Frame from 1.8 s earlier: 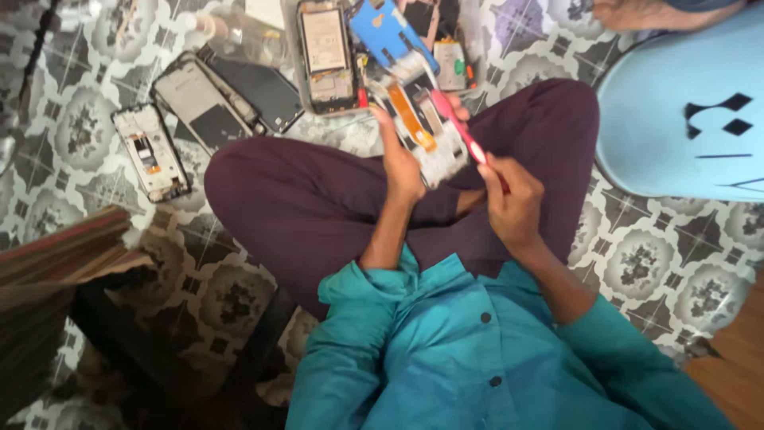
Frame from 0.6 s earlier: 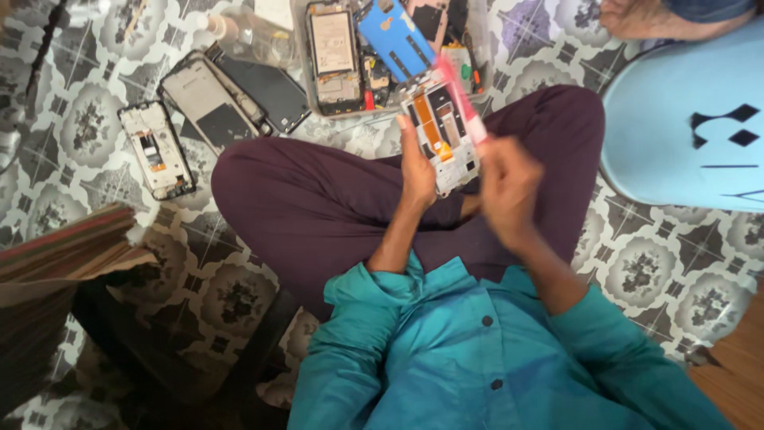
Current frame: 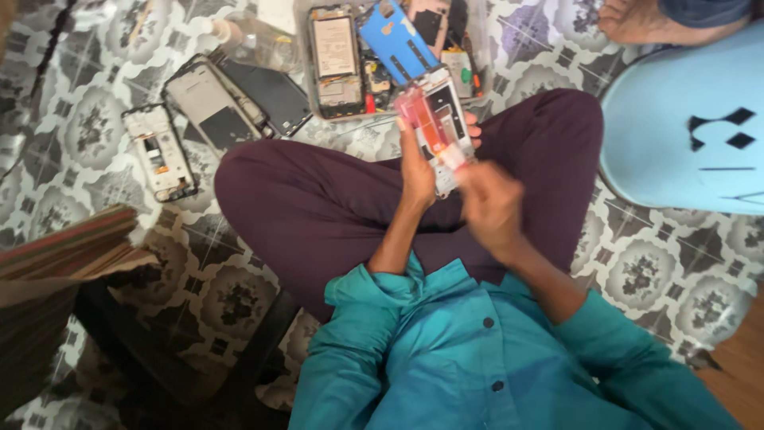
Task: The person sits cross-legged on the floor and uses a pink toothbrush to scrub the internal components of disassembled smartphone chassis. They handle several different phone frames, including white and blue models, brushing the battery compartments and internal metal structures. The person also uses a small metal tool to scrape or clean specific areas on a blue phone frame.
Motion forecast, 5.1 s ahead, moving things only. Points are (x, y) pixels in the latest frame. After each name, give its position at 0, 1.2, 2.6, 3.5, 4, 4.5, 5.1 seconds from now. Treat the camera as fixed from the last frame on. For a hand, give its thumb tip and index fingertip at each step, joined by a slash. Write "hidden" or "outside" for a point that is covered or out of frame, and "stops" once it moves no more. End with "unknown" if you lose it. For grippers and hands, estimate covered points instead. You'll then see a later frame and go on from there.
white phone frame with orange ribbon cable: (437, 130) (443, 133) (435, 129) (418, 123) (413, 124) (412, 135) (405, 132)
pink toothbrush: (445, 148) (488, 114) (444, 170) (440, 169) (452, 179) (452, 176) (444, 173)
left hand: (396, 121)/(460, 110) (402, 120)/(466, 114) (391, 120)/(448, 102) (380, 120)/(428, 97) (388, 116)/(413, 96) (385, 115)/(386, 92) (389, 116)/(392, 95)
right hand: (466, 167)/(467, 166) (491, 152)/(490, 155) (464, 194)/(466, 194) (462, 198)/(463, 191) (469, 203)/(470, 196) (470, 204)/(472, 196) (463, 194)/(464, 186)

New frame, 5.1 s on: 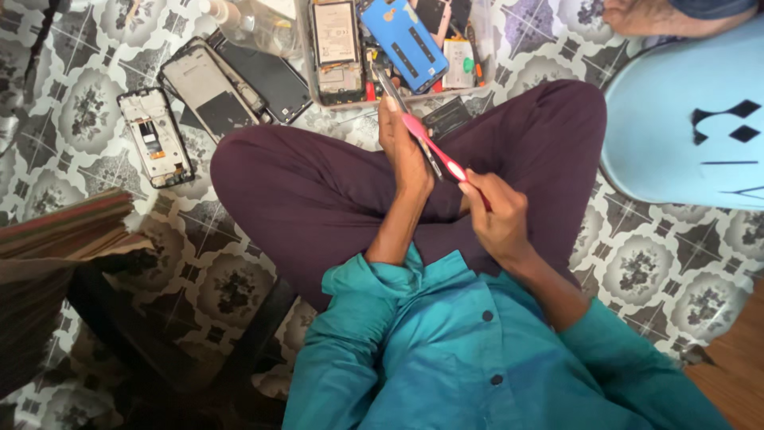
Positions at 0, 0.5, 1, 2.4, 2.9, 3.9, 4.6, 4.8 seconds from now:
white phone frame with orange ribbon cable: (407, 119) (424, 129) (441, 126) (447, 124) (449, 124) (454, 131) (468, 146) (463, 141)
pink toothbrush: (446, 161) (459, 151) (478, 94) (465, 140) (471, 138) (489, 127) (506, 125) (527, 119)
left hand: (392, 103)/(395, 82) (414, 107)/(410, 85) (451, 121)/(448, 80) (407, 112)/(465, 83) (406, 108)/(478, 104) (412, 106)/(474, 102) (438, 105)/(496, 129) (431, 103)/(487, 118)
right hand: (465, 183)/(466, 175) (474, 172)/(477, 167) (489, 127)/(491, 120) (482, 164)/(480, 149) (488, 158)/(486, 151) (511, 147)/(512, 140) (535, 134)/(541, 131) (547, 129)/(554, 127)

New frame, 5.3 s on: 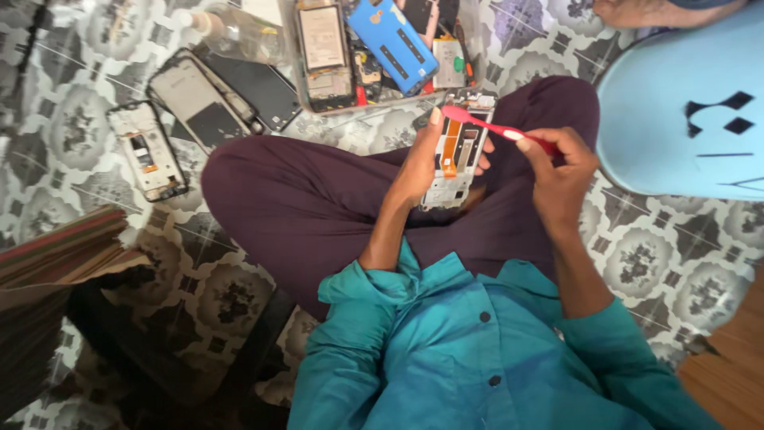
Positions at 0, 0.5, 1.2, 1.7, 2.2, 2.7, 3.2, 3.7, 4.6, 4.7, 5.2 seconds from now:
white phone frame with orange ribbon cable: (458, 150) (454, 148) (459, 155) (468, 162) (443, 142) (439, 144) (435, 144) (435, 138) (429, 134) (425, 131) (414, 126)
pink toothbrush: (501, 130) (528, 120) (515, 125) (487, 127) (499, 108) (491, 115) (499, 123) (495, 173) (488, 196) (490, 204) (491, 186)
left hand: (431, 111)/(481, 132) (426, 109)/(475, 123) (434, 112)/(482, 131) (449, 122)/(490, 140) (404, 101)/(467, 107) (431, 116)/(451, 115) (429, 117)/(441, 101) (429, 111)/(438, 96) (421, 108)/(428, 92) (413, 108)/(420, 92) (392, 105)/(415, 78)
right hand: (524, 140)/(533, 137) (547, 131)/(554, 130) (538, 134)/(546, 129) (515, 140)/(522, 138) (518, 130)/(516, 122) (514, 136)/(513, 129) (523, 138)/(522, 131) (516, 184)/(512, 174) (505, 201)/(502, 193) (505, 210)/(502, 203) (508, 201)/(508, 194)

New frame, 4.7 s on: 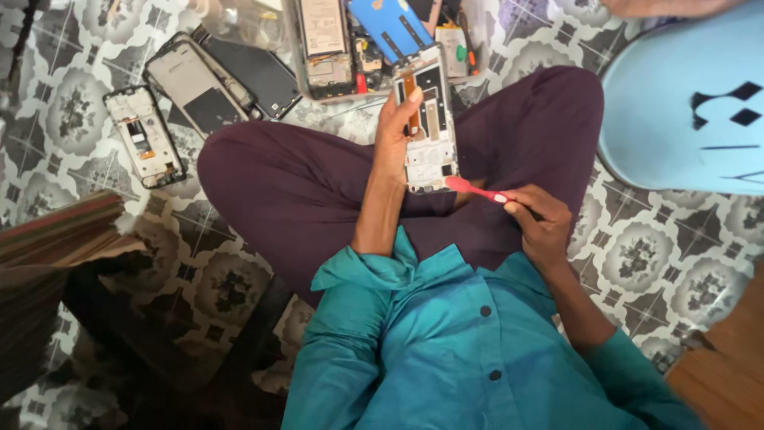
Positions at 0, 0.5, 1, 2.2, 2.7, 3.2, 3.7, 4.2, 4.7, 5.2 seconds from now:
white phone frame with orange ribbon cable: (426, 119) (415, 114) (402, 114) (386, 115) (390, 113) (387, 116) (393, 111) (386, 114) (389, 114) (398, 116)
pink toothbrush: (491, 195) (492, 176) (476, 181) (457, 192) (471, 182) (471, 175) (484, 166) (472, 166) (470, 162) (436, 174)
left hand: (415, 96)/(422, 79) (394, 92)/(416, 65) (354, 91)/(396, 65) (318, 111)/(367, 60) (322, 106)/(376, 53) (319, 109)/(376, 60) (327, 104)/(387, 57) (322, 110)/(381, 61) (326, 110)/(383, 56) (333, 103)/(395, 56)
right hand: (506, 201)/(503, 193) (509, 191)/(509, 184) (491, 197)/(493, 189) (484, 206)/(482, 200) (491, 204)/(488, 198) (487, 202)/(484, 199) (496, 196)/(494, 192) (485, 195)/(484, 193) (482, 192)/(480, 187) (463, 195)/(459, 185)

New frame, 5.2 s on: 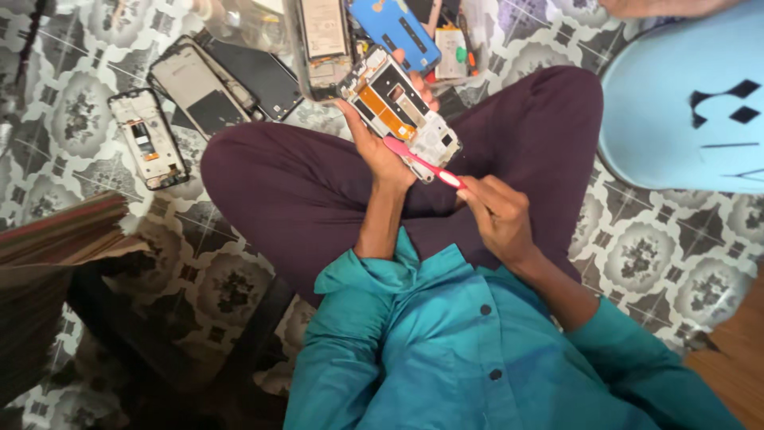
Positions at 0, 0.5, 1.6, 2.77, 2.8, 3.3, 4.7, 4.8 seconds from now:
white phone frame with orange ribbon cable: (400, 115) (417, 122) (409, 118) (421, 119) (423, 120) (433, 123) (419, 122) (429, 123)
pink toothbrush: (438, 172) (435, 158) (478, 157) (468, 158) (465, 149) (463, 137) (436, 137) (462, 116)
left hand: (335, 101)/(398, 54) (355, 103)/(420, 61) (343, 106)/(402, 57) (365, 99)/(431, 64) (369, 100)/(435, 66) (381, 100)/(447, 74) (366, 112)/(423, 71) (378, 109)/(431, 78)
right hand: (466, 193)/(461, 183) (462, 177)/(457, 169) (493, 181)/(490, 171) (485, 176)/(483, 166) (484, 171)/(482, 161) (482, 161)/(480, 154) (464, 163)/(458, 153) (470, 153)/(464, 148)

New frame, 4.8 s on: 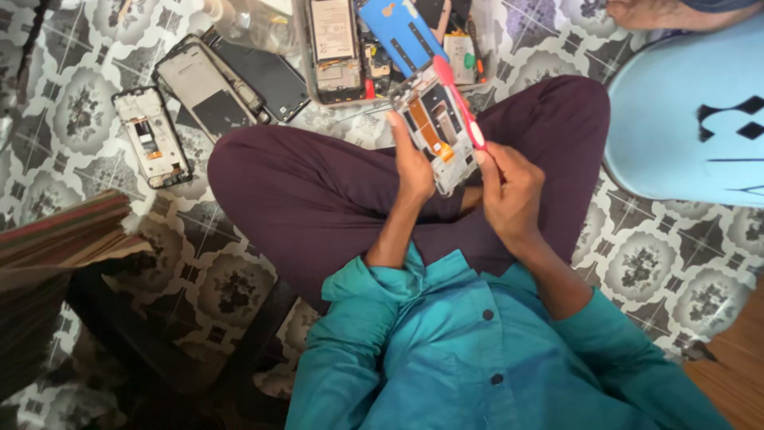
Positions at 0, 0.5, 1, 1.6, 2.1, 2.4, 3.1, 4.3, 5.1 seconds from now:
white phone frame with orange ribbon cable: (436, 129) (432, 132) (438, 129) (438, 132) (432, 132) (435, 132) (438, 131) (410, 125) (400, 117)
pink toothbrush: (470, 123) (453, 139) (448, 146) (471, 126) (444, 146) (464, 136) (458, 157) (479, 173) (488, 175)
left hand: (385, 114)/(438, 84) (382, 123)/(439, 87) (385, 125)/(443, 87) (382, 117)/(445, 79) (378, 123)/(441, 87) (381, 119)/(444, 82) (382, 114)/(448, 81) (348, 115)/(409, 67) (336, 108)/(396, 60)
right hand: (477, 161)/(471, 156) (474, 164)/(469, 155) (479, 168)/(475, 161) (481, 155)/(479, 148) (474, 168)/(469, 158) (482, 157)/(481, 149) (473, 182)/(471, 174) (493, 202)/(491, 197) (501, 210)/(494, 206)

